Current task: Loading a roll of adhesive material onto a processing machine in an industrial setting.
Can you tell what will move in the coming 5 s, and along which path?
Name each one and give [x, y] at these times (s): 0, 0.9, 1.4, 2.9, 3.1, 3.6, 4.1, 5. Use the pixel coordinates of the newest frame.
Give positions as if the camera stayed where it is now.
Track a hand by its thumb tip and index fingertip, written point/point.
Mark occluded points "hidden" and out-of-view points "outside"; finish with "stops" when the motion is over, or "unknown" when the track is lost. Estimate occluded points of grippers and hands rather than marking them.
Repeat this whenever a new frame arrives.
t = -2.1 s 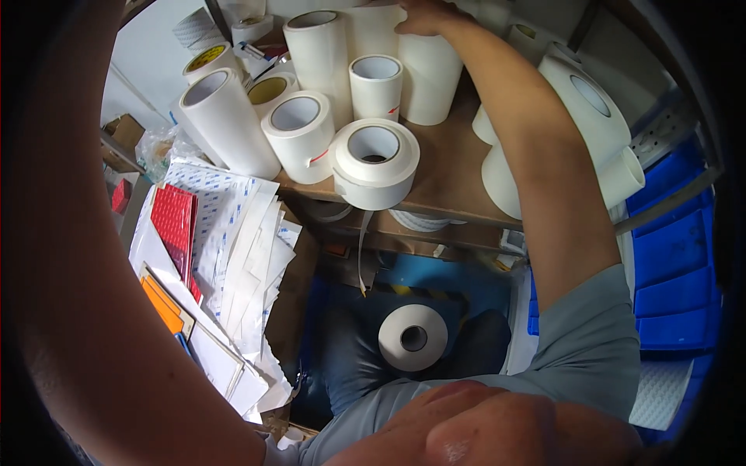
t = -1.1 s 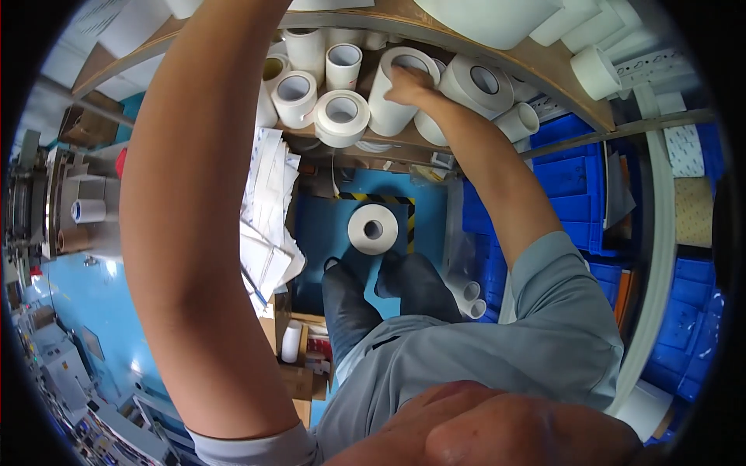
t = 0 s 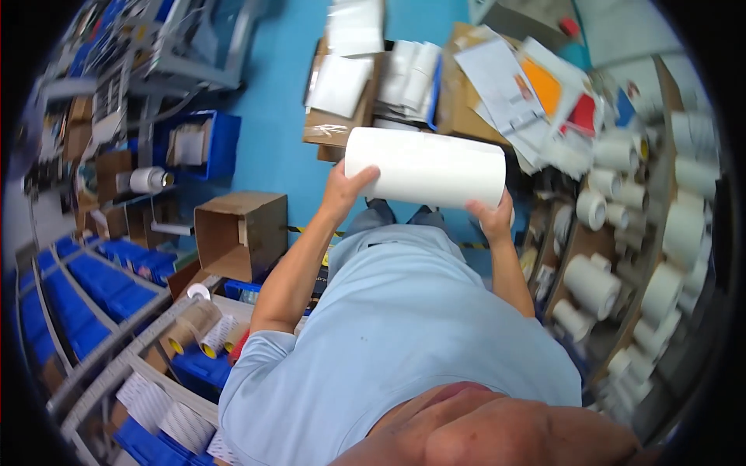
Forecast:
long white adhesive roll: [425, 168] [185, 182] [155, 170] [166, 139] [167, 140] [189, 127] [191, 112] [188, 116]
metal shaft locking knob: [169, 179] [169, 179] [169, 179] [185, 169] [184, 168] [177, 177] stops
left hand: [375, 168]/[371, 159] [181, 197]/[188, 192] [146, 186]/[155, 184] [186, 178]/[186, 164] [183, 178]/[186, 166] [176, 173]/[181, 174] stops
right hand: [472, 197]/[479, 173] [212, 155]/[222, 139] [175, 137]/[187, 131] [154, 122]/[167, 110] [156, 125]/[168, 111] [189, 114]/[193, 107] [199, 114]/[198, 104] [193, 116]/[190, 106]

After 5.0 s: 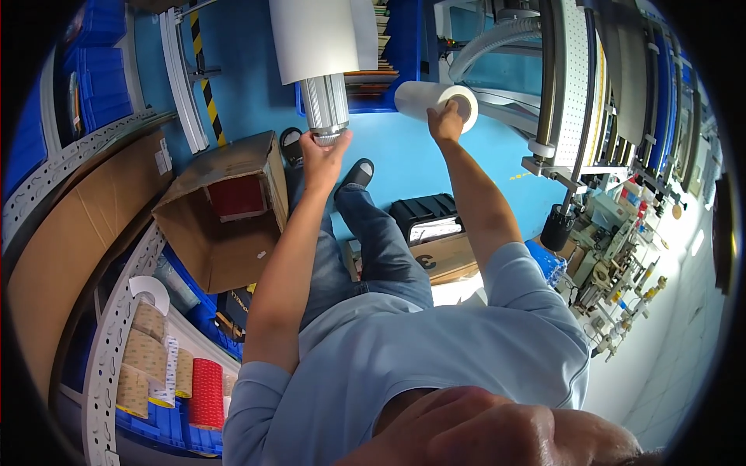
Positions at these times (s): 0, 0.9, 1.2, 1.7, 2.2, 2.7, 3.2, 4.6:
white roll with red tape tab: [315, 38] [315, 38] [315, 38] [315, 38] [315, 38] [315, 38] [315, 38] [329, 69]
left hand: [349, 132]/[318, 129] [334, 91]/[316, 82] [339, 88]/[323, 81] [348, 90]/[315, 78] [346, 90]/[309, 78] [350, 91]/[312, 86] [350, 99]/[305, 89] [328, 31]/[315, 7]
right hand: [429, 110]/[448, 104] [345, 127]/[330, 112] [314, 143]/[321, 117] [322, 144]/[331, 126] [325, 141]/[325, 127] [321, 140]/[347, 112] [317, 141]/[345, 115] [345, 117]/[364, 104]

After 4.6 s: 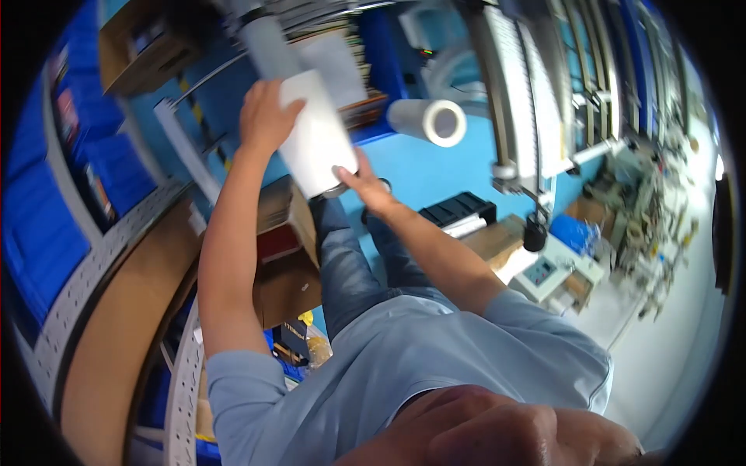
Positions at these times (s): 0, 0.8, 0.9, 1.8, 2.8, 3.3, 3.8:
white roll with red tape tab: [312, 133] [301, 163] [298, 163] [302, 161] [304, 162] [305, 160] [308, 158]
left hand: [300, 100]/[282, 80] [298, 133]/[278, 109] [295, 138]/[269, 115] [296, 153]/[263, 160] [295, 159]/[272, 162] [298, 157]/[273, 162] [291, 166]/[266, 166]
right hand: [339, 168]/[354, 147] [544, 160]/[538, 164] [572, 141]/[560, 140] [565, 125]/[566, 124] [562, 122]/[559, 125] [555, 121]/[560, 130] [554, 132]/[552, 140]

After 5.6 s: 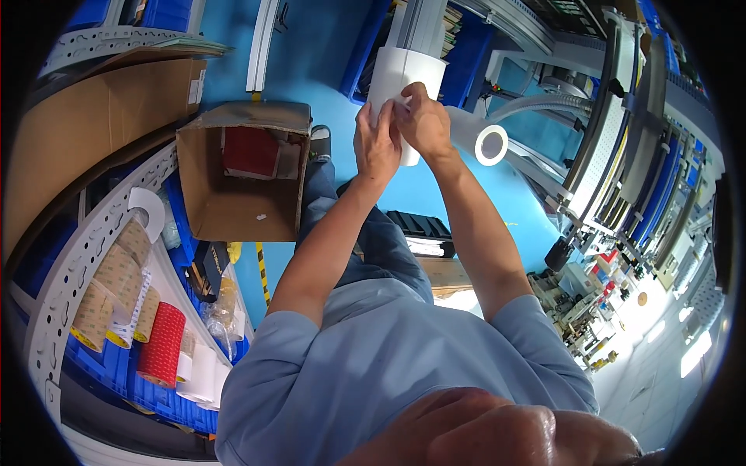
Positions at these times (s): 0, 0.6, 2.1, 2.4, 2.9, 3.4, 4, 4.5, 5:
white roll with red tape tab: [403, 103] [398, 106] [358, 377] [328, 391] [317, 404] [317, 406] [317, 406] [317, 406] hidden
left hand: [398, 125]/[389, 101] [408, 70]/[399, 48] [381, 370]/[379, 354] [361, 372]/[365, 363] [353, 350]/[352, 341] [340, 361]/[337, 352] [333, 373]/[331, 367] [332, 373]/[327, 367] [288, 352]/[279, 346]
right hand: [395, 105]/[409, 96] [416, 148]/[390, 152] [350, 384]/[352, 374] [320, 393]/[317, 390] [317, 400]/[316, 402] [332, 401]/[334, 404] [340, 388]/[339, 392] [337, 388]/[338, 391] [340, 376]/[340, 376]

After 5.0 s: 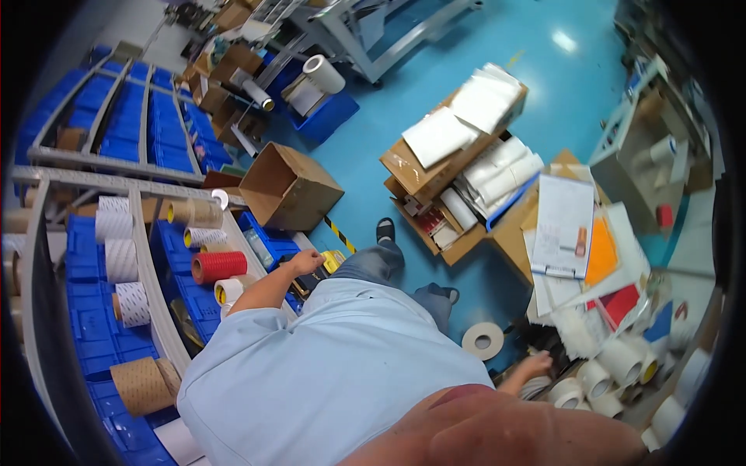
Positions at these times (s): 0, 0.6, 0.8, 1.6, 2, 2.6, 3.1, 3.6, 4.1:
long white adhesive roll: [324, 75] [324, 75] [324, 75] [329, 74] [318, 88] [280, 100] [266, 102] stops
left hand: [328, 257]/[323, 260] [308, 185]/[308, 190] [302, 179]/[306, 184] [297, 183]/[300, 187] [295, 117]/[293, 122] [279, 101]/[275, 102] [277, 101]/[274, 101] [267, 93]/[262, 93] [271, 110]/[283, 117]
right hand: [546, 357]/[548, 361] [414, 149]/[421, 149] [365, 99]/[374, 98] [333, 77]/[342, 70] [333, 70]/[341, 72] [305, 99]/[315, 108] unknown

